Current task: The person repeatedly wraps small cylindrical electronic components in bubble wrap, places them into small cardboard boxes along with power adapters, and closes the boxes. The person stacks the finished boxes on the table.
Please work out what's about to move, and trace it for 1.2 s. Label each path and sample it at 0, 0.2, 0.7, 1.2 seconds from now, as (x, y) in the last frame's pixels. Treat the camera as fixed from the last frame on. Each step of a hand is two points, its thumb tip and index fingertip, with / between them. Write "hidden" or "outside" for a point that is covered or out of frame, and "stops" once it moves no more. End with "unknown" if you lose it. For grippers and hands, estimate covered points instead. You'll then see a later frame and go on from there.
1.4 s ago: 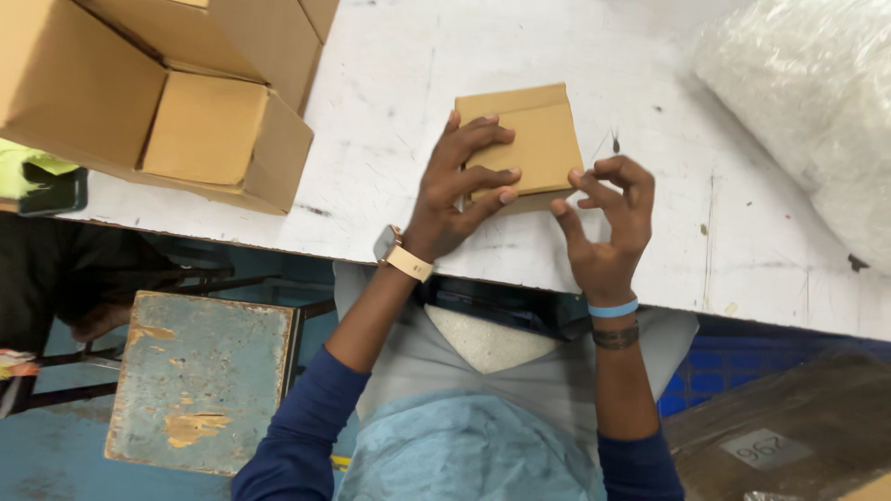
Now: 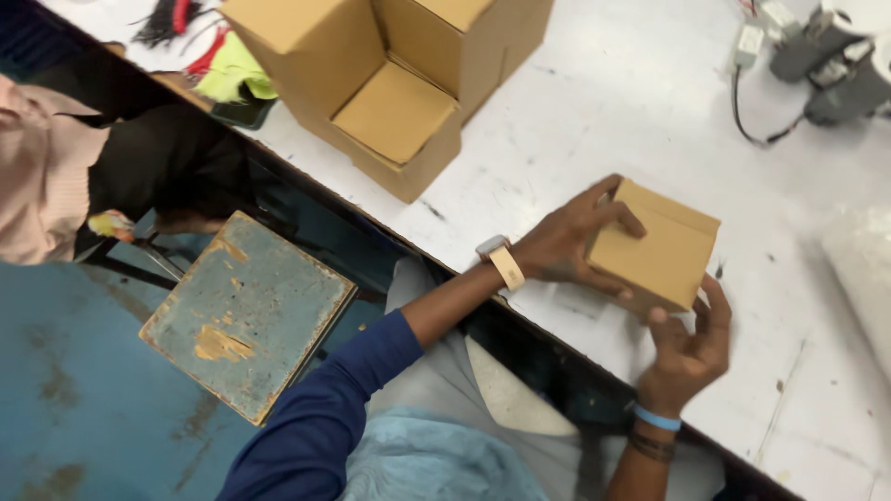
small closed cardboard box: (653, 248) (593, 213) (385, 73) (391, 67)
left hand: (630, 297)/(641, 230) (588, 275)/(554, 210) (441, 110)/(333, 72) (446, 144)/(334, 103)
right hand: (660, 305)/(717, 288) (673, 307)/(698, 284) (631, 304)/(635, 300) (634, 301)/(637, 299)

